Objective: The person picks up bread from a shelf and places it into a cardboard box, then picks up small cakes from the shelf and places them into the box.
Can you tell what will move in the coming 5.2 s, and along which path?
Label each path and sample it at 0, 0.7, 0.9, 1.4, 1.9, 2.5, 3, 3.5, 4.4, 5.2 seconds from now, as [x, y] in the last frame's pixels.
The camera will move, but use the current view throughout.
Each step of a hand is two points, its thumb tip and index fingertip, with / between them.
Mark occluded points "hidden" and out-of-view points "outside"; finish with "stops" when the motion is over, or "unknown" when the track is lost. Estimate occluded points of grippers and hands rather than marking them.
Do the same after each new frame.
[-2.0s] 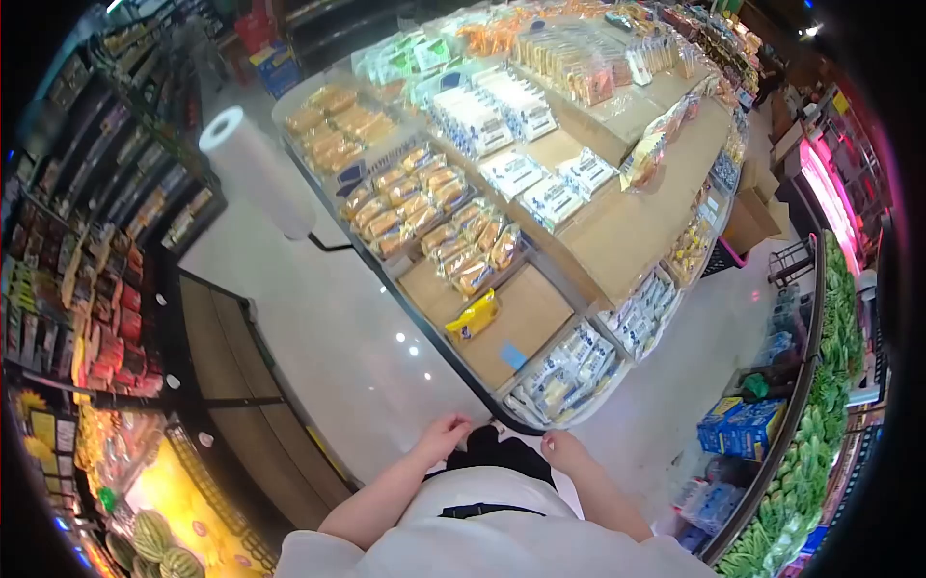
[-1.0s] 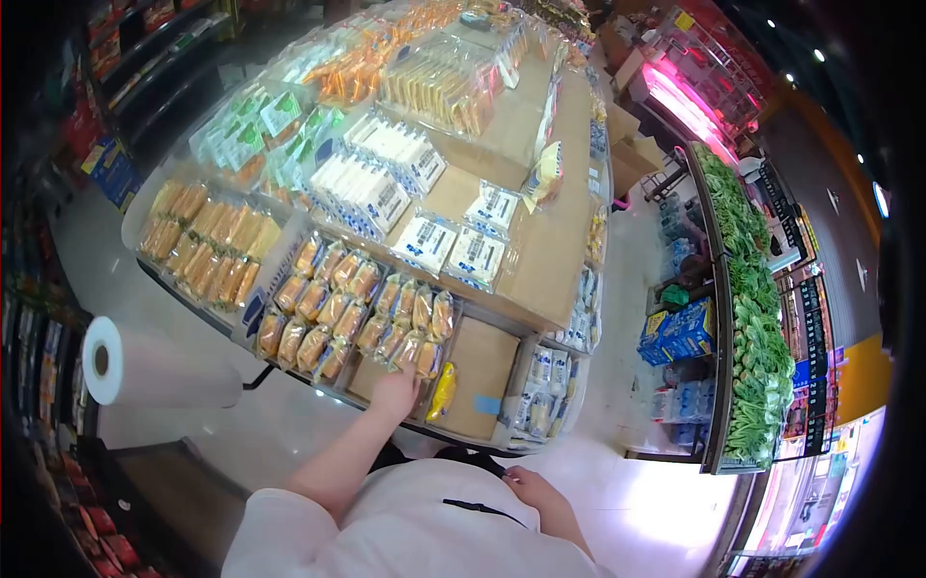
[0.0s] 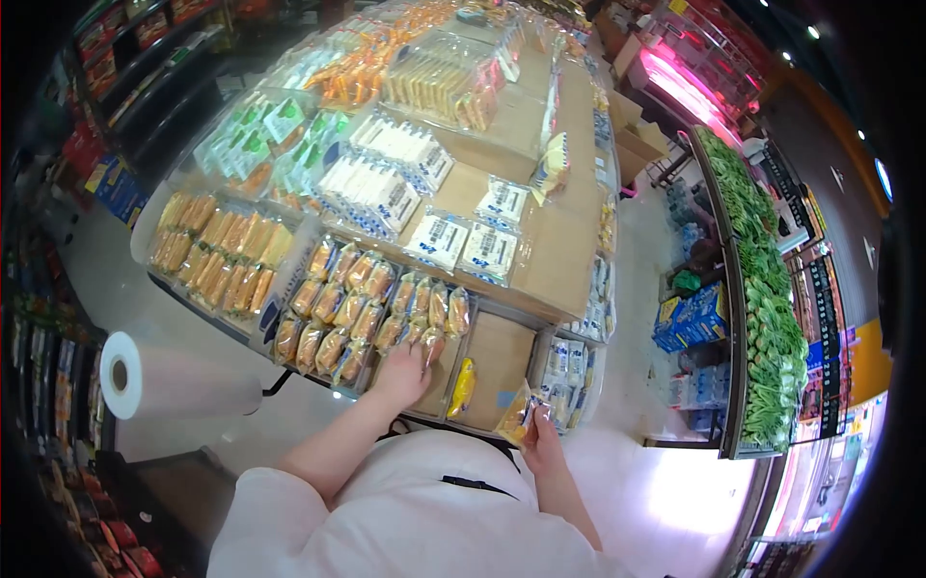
wrapped square bread: [521, 415] [527, 446] [539, 450] [590, 433] [599, 424] [622, 393] [651, 344] [655, 307] [640, 209] [641, 166]
wrapped square bread: [430, 347] [438, 345] [438, 348] [455, 389] [547, 458] [589, 439] [643, 390] [644, 335] [655, 242] [638, 178]
left hand: [432, 368]/[424, 354] [447, 359]/[437, 327] [447, 363]/[436, 324] [471, 394]/[445, 377] [550, 462]/[546, 448] [595, 439]/[586, 427] [653, 386]/[635, 384] [653, 332]/[637, 327] [658, 237]/[646, 239] [641, 172]/[632, 173]
right hand: [542, 409]/[529, 406] [549, 436]/[540, 431] [557, 443]/[550, 437] [606, 424]/[599, 419] [616, 419]/[604, 412] [643, 385]/[629, 381] [666, 334]/[655, 334] [669, 298]/[657, 295] [649, 196]/[639, 197] [646, 155]/[637, 155]

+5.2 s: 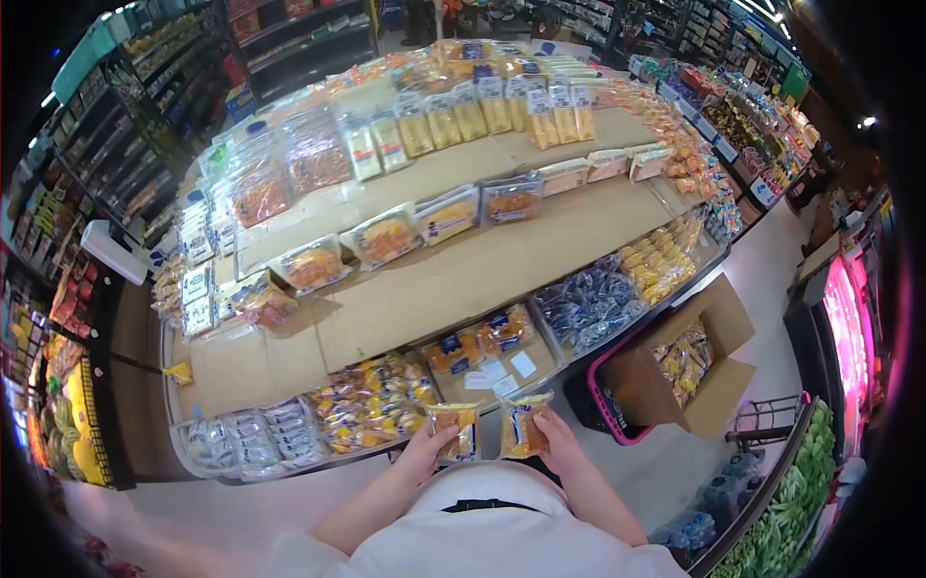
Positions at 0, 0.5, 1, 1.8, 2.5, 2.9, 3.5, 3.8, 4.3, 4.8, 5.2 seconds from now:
wrapped square bread: [525, 426] [611, 386] [657, 394] [723, 400] [690, 383] [658, 374] [666, 373] stops
wrapped square bread: [454, 432] [529, 420] [579, 385] [682, 372] [662, 346] stops
left hand: [456, 430]/[459, 418] [539, 413]/[532, 403] [591, 373]/[587, 366] [700, 372]/[691, 358] [668, 351]/[676, 339] [661, 361]/[665, 353] [649, 398]/[648, 396] [647, 419]/[646, 415] [592, 493]/[592, 489] [616, 498]/[615, 493] [685, 476]/[681, 472]
right hand: [536, 418]/[527, 405] [617, 380]/[608, 371] [665, 392]/[657, 384] [725, 401]/[721, 402] [691, 383]/[689, 386] [660, 382]/[667, 380] [675, 403]/[670, 395] [673, 411]/[667, 397] [648, 477]/[641, 469] [673, 483]/[666, 478] [727, 454]/[721, 451]

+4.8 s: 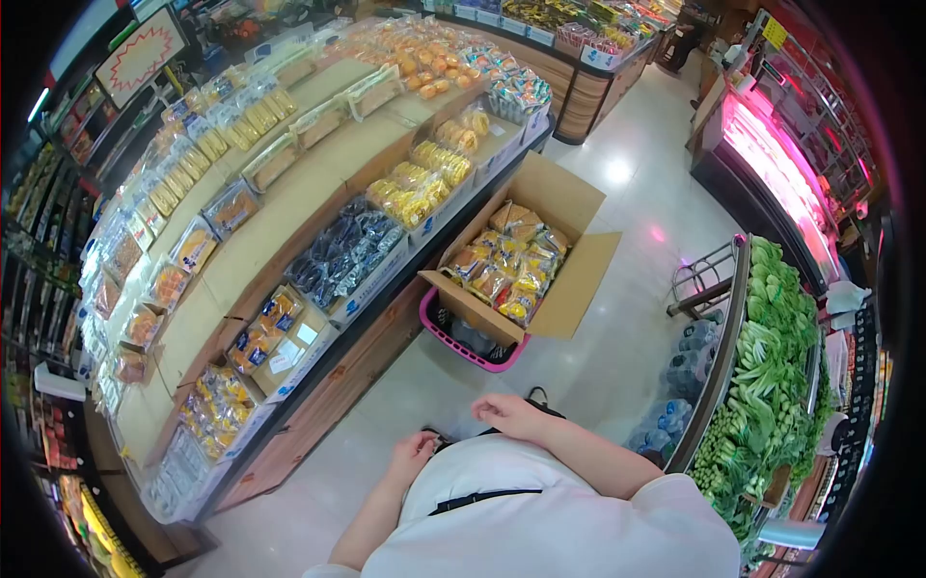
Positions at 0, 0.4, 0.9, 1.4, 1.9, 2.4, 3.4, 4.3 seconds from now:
two-pack of small round cakes: [434, 88] [434, 88] [434, 88] [434, 88] [434, 88] [434, 88] [434, 88] [465, 87]
left hand: [431, 442]/[434, 437] [531, 397]/[527, 393] [559, 365]/[556, 361] [578, 309]/[565, 287] [588, 271]/[573, 256] [609, 222]/[596, 214] [605, 152]/[595, 155] [490, 70]/[476, 57]
right hand: [483, 415]/[474, 410] [595, 351]/[586, 350] [608, 294]/[599, 295] [605, 265]/[600, 267] [634, 210]/[629, 217] [634, 187]/[632, 194] [598, 107]/[596, 112] [552, 75]/[549, 79]

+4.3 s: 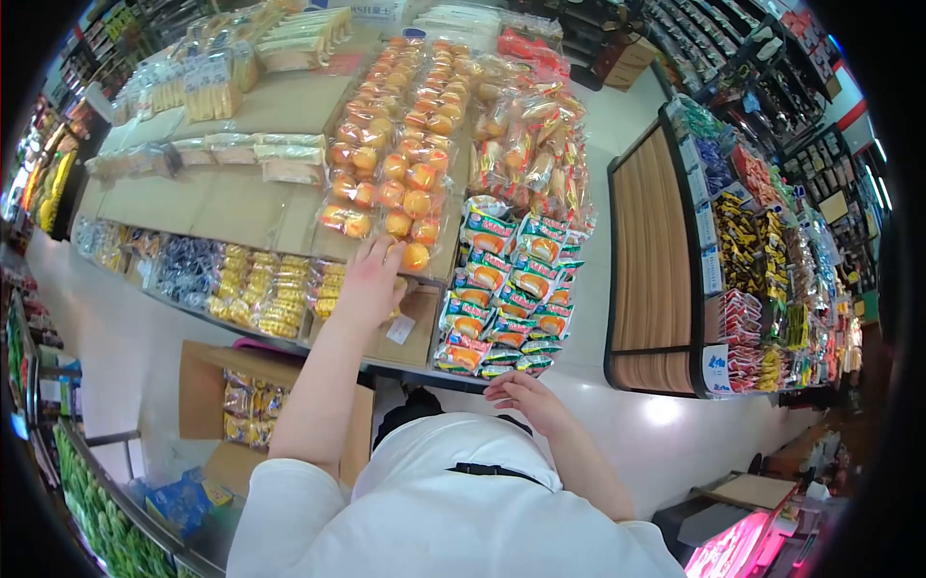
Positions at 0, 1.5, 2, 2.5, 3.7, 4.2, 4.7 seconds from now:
two-pack of small round cakes: [402, 254] [474, 331] [485, 377] [439, 486] [315, 390] stops
two-pack of small round cakes: [411, 227] [406, 225] [458, 401] [432, 501] [313, 402] [319, 406] [316, 410]
left hand: [400, 286]/[402, 247] [407, 237]/[390, 210] [466, 411]/[469, 382] [438, 506]/[428, 483] [307, 386]/[308, 384] [304, 398]/[324, 405] [307, 426]/[318, 427]
right hand: [506, 386]/[494, 385] [492, 336]/[490, 318] [490, 401]/[482, 371] [477, 488]/[463, 481] unknown

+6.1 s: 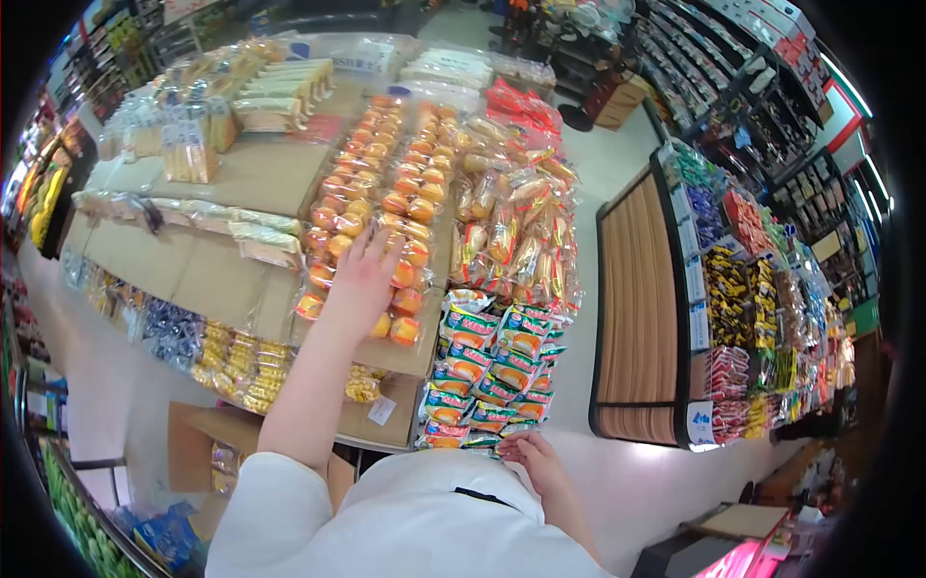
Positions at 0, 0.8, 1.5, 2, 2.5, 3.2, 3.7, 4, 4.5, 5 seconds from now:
two-pack of small round cakes: [405, 251] [398, 261] [457, 491] [380, 535] [301, 507] [299, 487] stops
two-pack of small round cakes: [407, 228] [397, 235] [465, 451] [416, 486] [381, 502] [319, 521] [291, 507] [306, 499] [300, 507] [300, 507]
left hand: [381, 276]/[398, 240] [400, 293]/[390, 248] [466, 499]/[443, 477] [374, 534]/[348, 527] [289, 504]/[289, 508] [289, 521]/[298, 510] [283, 508]/[281, 506] [299, 498]/[300, 496] [307, 530]/[313, 529] [321, 530]/[320, 524]
right hand: [518, 441]/[508, 438] [512, 421]/[501, 420] [479, 486]/[459, 455] [428, 508]/[418, 494] [380, 526]/[379, 512] [318, 538]/[318, 524] [321, 533]/[320, 525] [325, 535]/[323, 526] [325, 533]/[322, 523] [355, 530]/[350, 519]

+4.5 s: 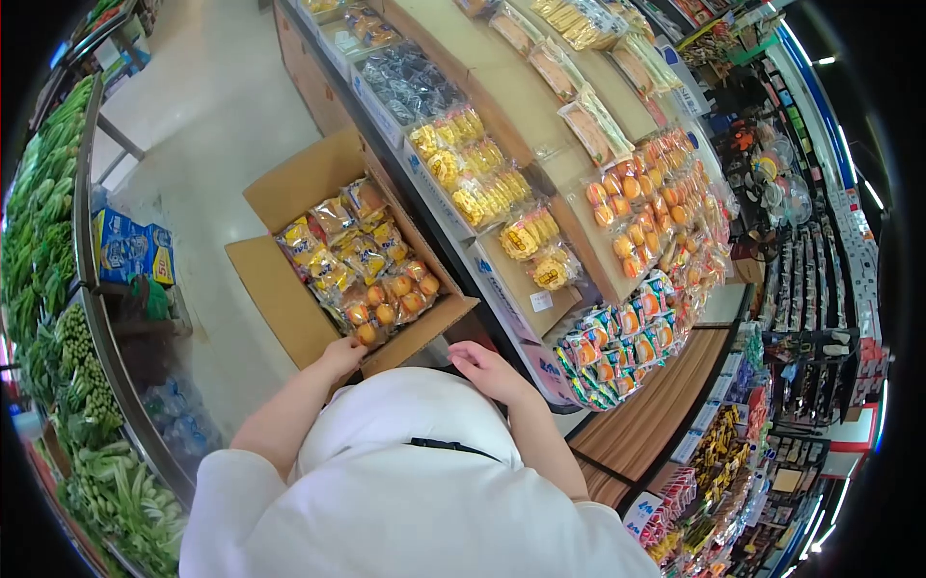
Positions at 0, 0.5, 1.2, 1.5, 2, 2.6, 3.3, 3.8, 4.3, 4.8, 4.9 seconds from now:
long bread roll in clear and red wrapper: hidden hidden hidden hidden hidden [651, 298] [651, 298] [651, 298] [651, 294] [623, 342] [592, 368]
left hand: [363, 350]/[362, 353] [414, 358]/[410, 352] [484, 424]/[475, 416] [486, 437]/[475, 427] [451, 461]/[443, 450] [441, 472]/[437, 460] [543, 432]/[535, 422] [553, 429]/[544, 419] [558, 427]/[548, 418] [660, 392]/[653, 384] [668, 387]/[663, 374]
right hand: [455, 362]/[450, 350] [498, 375]/[490, 363] [567, 406]/[555, 403] [557, 420]/[547, 417] [531, 458]/[524, 450] [527, 483]/[522, 474] [659, 371]/[658, 364] [676, 348]/[682, 344] [692, 318]/[697, 309] [695, 391]/[702, 374] [683, 415]/[690, 397]

